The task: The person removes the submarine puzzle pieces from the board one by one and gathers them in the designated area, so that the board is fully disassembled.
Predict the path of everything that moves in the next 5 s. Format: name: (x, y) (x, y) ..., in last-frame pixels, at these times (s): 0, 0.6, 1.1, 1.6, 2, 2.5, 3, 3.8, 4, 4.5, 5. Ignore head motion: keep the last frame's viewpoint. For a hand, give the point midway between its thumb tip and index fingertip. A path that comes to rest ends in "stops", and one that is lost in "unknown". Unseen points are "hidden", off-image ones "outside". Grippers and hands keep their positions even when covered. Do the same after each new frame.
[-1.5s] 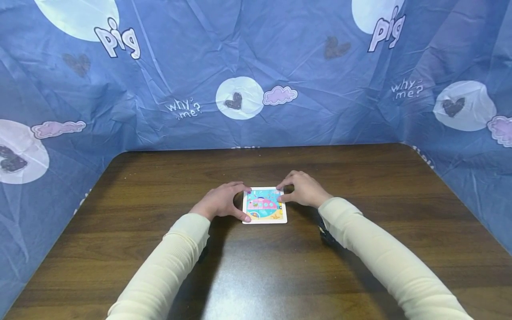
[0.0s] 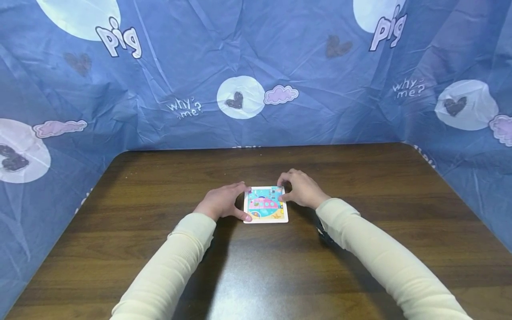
light blue corner puzzle piece with pink spot: (276, 193) (278, 188) (295, 185) (304, 187) (305, 187) (309, 187) stops
right hand: (276, 193) (277, 189) (293, 184) (301, 186) (303, 186) (306, 186) (307, 185) (297, 187) (290, 191) (276, 199) (275, 201)

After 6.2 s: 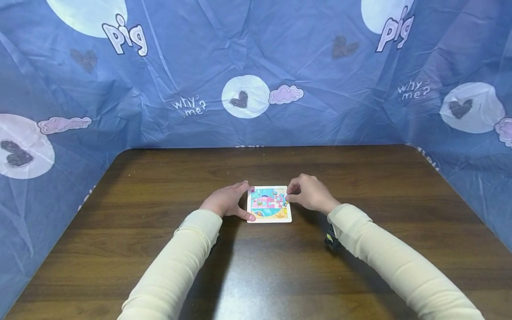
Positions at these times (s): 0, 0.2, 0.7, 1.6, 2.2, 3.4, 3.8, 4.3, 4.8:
pink and blue submarine tail puzzle piece: (282, 199) (283, 199) (283, 196) (305, 187) (331, 183) (333, 188) stops
right hand: (283, 196) (282, 199) (283, 197) (302, 186) (327, 183) (330, 187) (330, 187) (330, 187) (312, 188)

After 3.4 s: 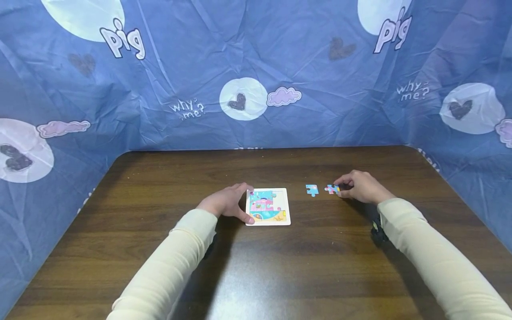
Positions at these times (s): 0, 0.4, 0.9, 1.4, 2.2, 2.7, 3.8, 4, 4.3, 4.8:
yellow and blue corner puzzle piece: (280, 216) (280, 216) (280, 216) (280, 216) (280, 216) (280, 216) (281, 214) (281, 213) (281, 213) (287, 207)
right hand: (329, 189) (329, 189) (328, 188) (310, 190) (284, 206) (279, 213) (279, 213) (279, 213) (279, 213) (285, 207)

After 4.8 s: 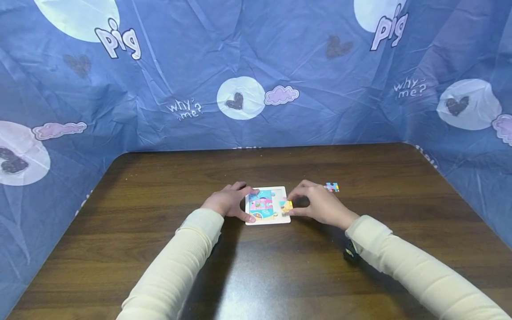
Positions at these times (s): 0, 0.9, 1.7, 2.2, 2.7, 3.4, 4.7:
yellow and blue corner puzzle piece: (286, 206) (340, 186) (356, 187) stops
right hand: (284, 206) (335, 186) (350, 186) (350, 186) (350, 182) (315, 182) (268, 197)

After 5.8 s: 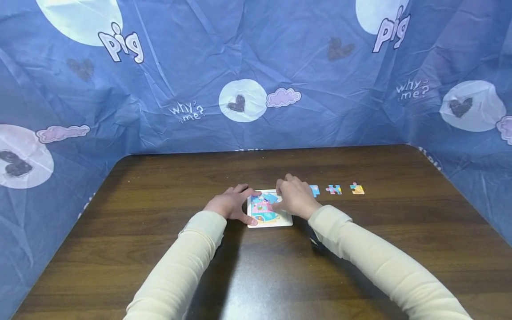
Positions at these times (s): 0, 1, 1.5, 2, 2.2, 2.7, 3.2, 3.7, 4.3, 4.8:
blue periscope edge puzzle piece: (270, 197) (272, 198) (283, 188) (304, 188) (310, 191) (316, 203) stops
right hand: (272, 201) (273, 199) (283, 189) (303, 188) (308, 191) (313, 202) stops

